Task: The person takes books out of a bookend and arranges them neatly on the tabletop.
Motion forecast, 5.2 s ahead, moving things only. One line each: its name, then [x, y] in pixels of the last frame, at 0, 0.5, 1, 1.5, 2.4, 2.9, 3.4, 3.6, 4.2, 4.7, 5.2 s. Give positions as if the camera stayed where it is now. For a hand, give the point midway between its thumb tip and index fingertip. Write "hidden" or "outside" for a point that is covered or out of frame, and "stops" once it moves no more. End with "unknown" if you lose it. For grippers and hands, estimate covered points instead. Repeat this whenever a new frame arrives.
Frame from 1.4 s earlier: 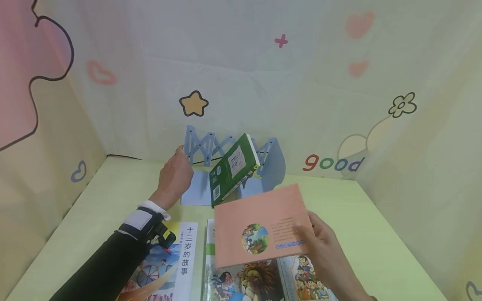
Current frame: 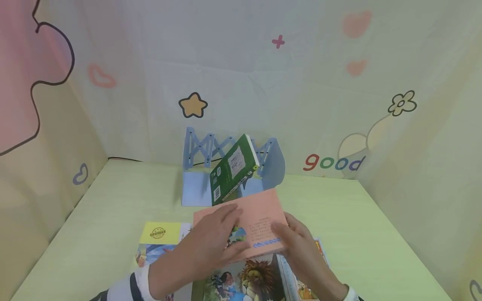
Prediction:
pink paperback book: [240, 226] [234, 228] [231, 224] [225, 220] [203, 181] [166, 192] [151, 203] [147, 208] [151, 244] [156, 259] [158, 264]
left hand: [248, 221] [246, 235] [240, 230] [233, 223] [192, 190] [163, 183] [147, 183] [142, 188] [148, 218] [152, 232] [153, 240]
right hand: [271, 210] [267, 207] [266, 206] [271, 198] [296, 168] [292, 158] [283, 155] stops

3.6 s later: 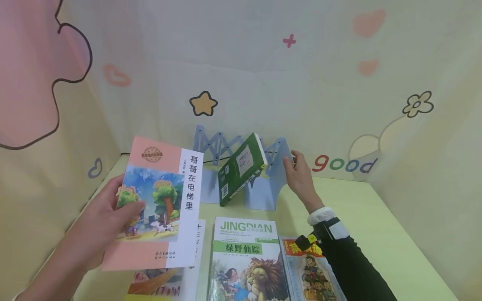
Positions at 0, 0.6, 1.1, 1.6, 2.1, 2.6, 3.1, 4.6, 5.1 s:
pink paperback book: [157, 202] [161, 239] [167, 253] [168, 258] [170, 259] stops
left hand: [153, 183] [158, 213] [161, 226] [162, 234] [162, 240] [163, 244] [164, 243] [163, 245] [163, 248]

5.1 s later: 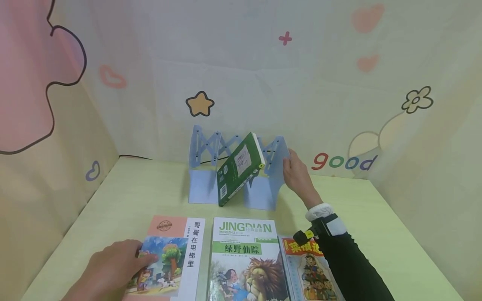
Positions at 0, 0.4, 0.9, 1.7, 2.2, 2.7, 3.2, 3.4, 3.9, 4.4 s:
pink paperback book: [166, 263] [167, 261] [175, 251] stops
left hand: [162, 250] [162, 246] [170, 223] [222, 168] [250, 156] [261, 158] [263, 157] [262, 157] [258, 154] [248, 151]

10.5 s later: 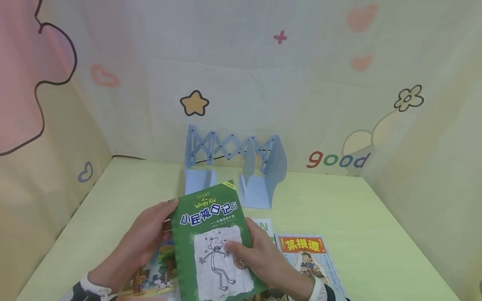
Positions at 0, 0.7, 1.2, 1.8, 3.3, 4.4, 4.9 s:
green Diary of a Wimpy Kid book: [216, 248] [259, 231] [293, 221] [331, 213] [328, 261] [317, 270] [315, 274]
left hand: [188, 198] [181, 176] [186, 158] [193, 148] [195, 156] stops
right hand: [229, 226] [271, 214] [304, 207] [342, 202] [338, 233] [337, 249] [329, 256]

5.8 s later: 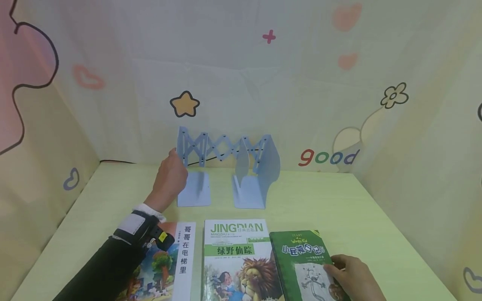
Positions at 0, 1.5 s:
right hand: [323, 256] [320, 244]

